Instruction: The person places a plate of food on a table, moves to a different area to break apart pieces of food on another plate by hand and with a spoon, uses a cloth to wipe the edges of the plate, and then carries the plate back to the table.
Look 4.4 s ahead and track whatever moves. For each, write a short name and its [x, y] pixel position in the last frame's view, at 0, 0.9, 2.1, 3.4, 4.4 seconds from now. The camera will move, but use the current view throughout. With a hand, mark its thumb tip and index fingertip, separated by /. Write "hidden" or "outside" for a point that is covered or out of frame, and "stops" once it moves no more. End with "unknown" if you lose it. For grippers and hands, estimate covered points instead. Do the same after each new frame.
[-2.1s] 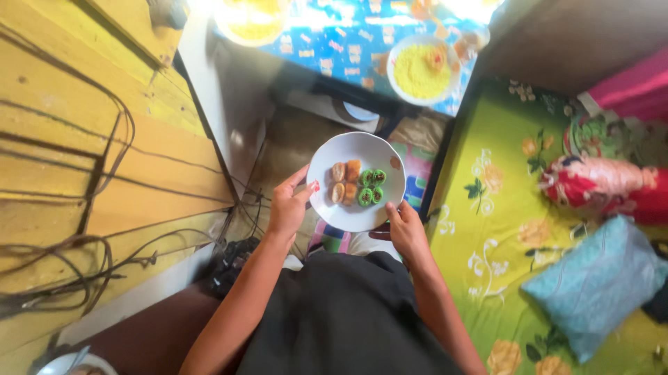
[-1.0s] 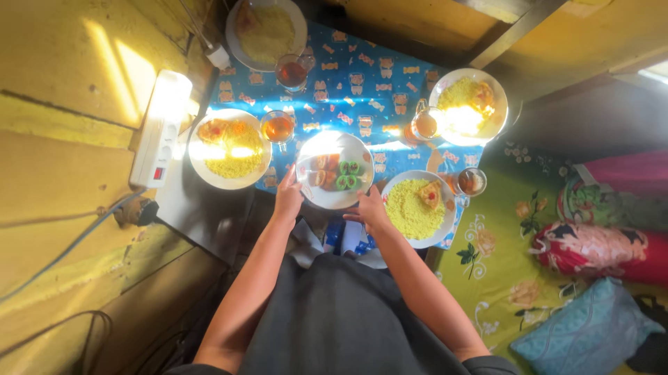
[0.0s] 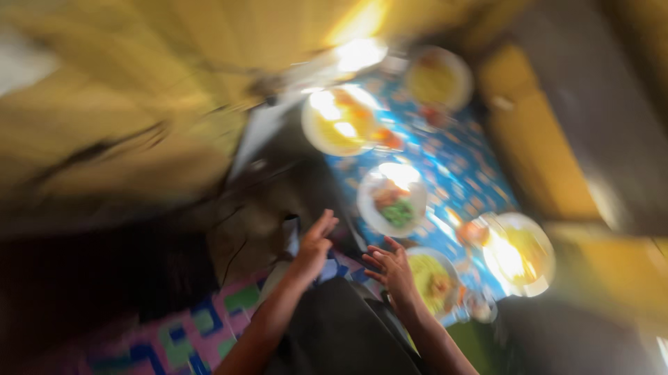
left hand: [327, 243]/[330, 208] outside outside outside outside
right hand: [379, 251]/[386, 237] outside outside outside outside

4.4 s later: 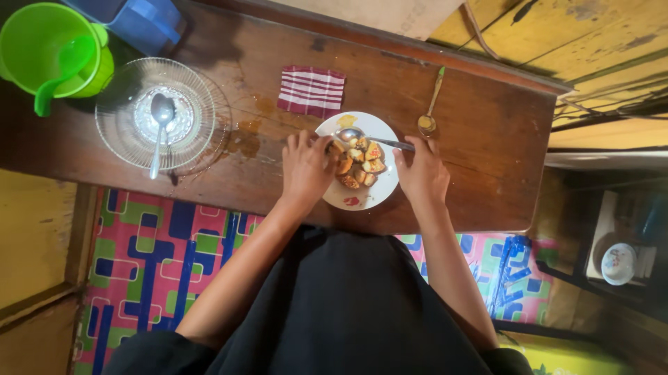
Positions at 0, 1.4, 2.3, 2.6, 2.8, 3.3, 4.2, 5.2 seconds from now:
silver metal spoon: [374, 140] [377, 139] [446, 166] [446, 160] stops
left hand: [335, 156]/[329, 137] [336, 143]/[336, 131] [331, 151]/[340, 127] [330, 167]/[332, 153] [342, 167]/[339, 157] [346, 167]/[339, 157] [332, 158]/[329, 154] [324, 167]/[323, 157]
right hand: [395, 150]/[408, 137] [400, 135]/[403, 144] [475, 178]/[471, 182] [467, 174]/[465, 191] [464, 170]/[469, 189] [412, 178]/[422, 178] [362, 171]/[368, 163] [341, 176]/[343, 162]

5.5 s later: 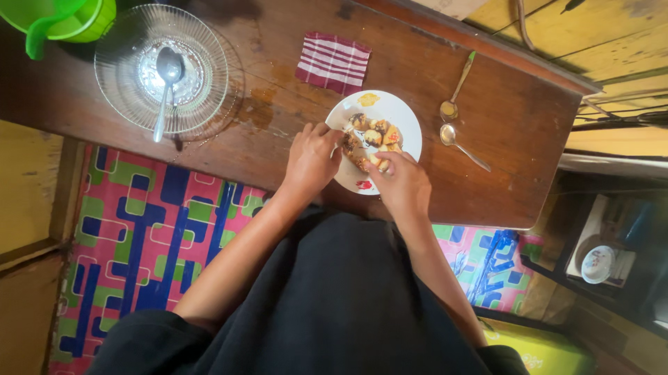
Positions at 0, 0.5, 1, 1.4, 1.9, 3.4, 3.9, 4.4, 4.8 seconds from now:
left hand: [338, 149]/[340, 136] [336, 149]/[342, 130] [341, 138]/[345, 128] [344, 134]/[346, 123] [360, 128]/[357, 115] [353, 124]/[358, 118] [340, 126]/[344, 124] [332, 130]/[337, 125] [332, 133]/[338, 128]
right hand: [367, 165]/[377, 158] [398, 164]/[407, 156] [378, 148]/[384, 136] [378, 142]/[387, 136] [388, 132]/[392, 117] [389, 129]/[379, 120] [382, 138]/[376, 128] [388, 127]/[374, 115] [385, 128]/[388, 110]

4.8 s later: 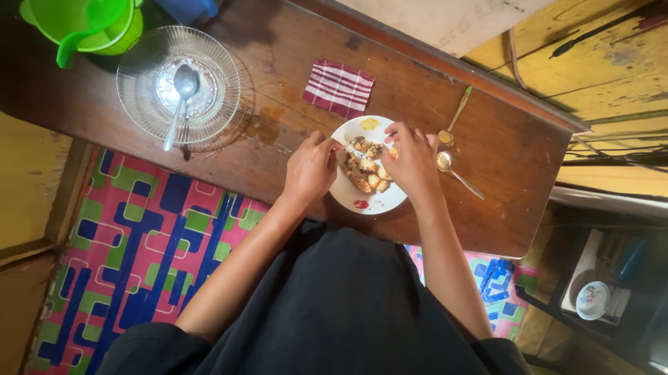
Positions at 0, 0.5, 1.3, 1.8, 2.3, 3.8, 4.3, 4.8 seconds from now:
left hand: [333, 154]/[338, 149] [333, 158]/[338, 150] [343, 162]/[352, 155] [341, 161]/[350, 154] [340, 163]/[346, 155] [347, 166]/[353, 158] [339, 168]/[352, 160] [339, 166]/[349, 158]
right hand: [383, 151]/[387, 135] [378, 154]/[388, 134] [368, 179]/[377, 162] [366, 173]/[376, 161] [369, 177]/[368, 159] [405, 170]/[404, 153] [394, 164]/[393, 150] [400, 168]/[403, 150]

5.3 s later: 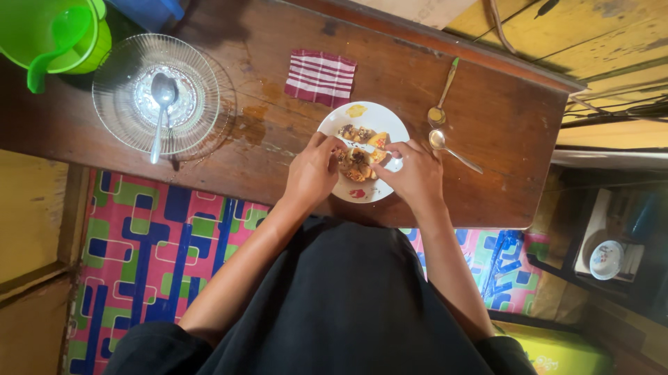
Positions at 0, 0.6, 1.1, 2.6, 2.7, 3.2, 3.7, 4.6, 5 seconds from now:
pastry piece with red sprinkles: [373, 173] [373, 173] [373, 173] [373, 173] [373, 173] [368, 172] [363, 186] [383, 156] [400, 144]
pastry piece with red sprinkles: [355, 174] [355, 174] [355, 174] [348, 183] [347, 181] [339, 174] stops
left hand: [332, 159]/[342, 148] [336, 164]/[344, 155] [343, 179]/[350, 168] [341, 188]/[341, 179] [337, 188]/[338, 176] [332, 184]/[333, 172] [332, 180]/[334, 169] stops
right hand: [373, 166]/[387, 150] [381, 163]/[393, 153] [378, 169]/[392, 154] [377, 174]/[390, 150] [372, 177]/[384, 158] [359, 177]/[367, 168] [352, 191]/[363, 182] [377, 170]/[391, 131] [385, 147]/[400, 136]

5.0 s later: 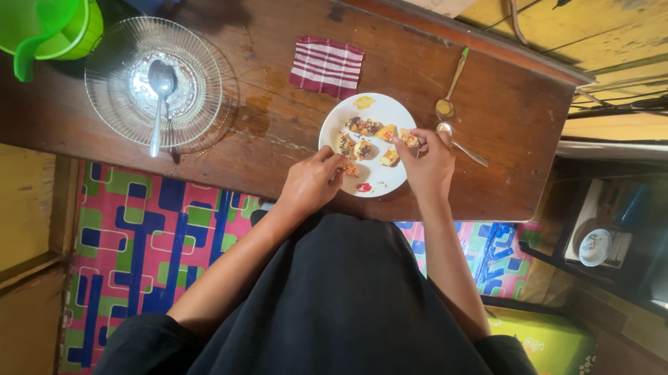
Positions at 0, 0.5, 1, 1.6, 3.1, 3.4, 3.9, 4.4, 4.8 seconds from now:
pastry piece with red sprinkles: [350, 169] [349, 168] [352, 170] [353, 171] [376, 166] [376, 158] [377, 150] stops
left hand: [342, 173]/[345, 162] [340, 173]/[344, 162] [341, 174]/[345, 163] [343, 174]/[348, 164] [346, 171]/[344, 172] [332, 167]/[331, 168] [325, 165]/[325, 165] [342, 176]/[347, 167] [359, 162]/[360, 144]
right hand: [394, 141]/[410, 130] [390, 137]/[412, 137] [396, 142]/[408, 141] [392, 167]/[404, 160] [375, 177]/[381, 181] [372, 169]/[380, 174] [375, 161]/[382, 164] [378, 175]/[383, 175] [377, 178]/[388, 178]

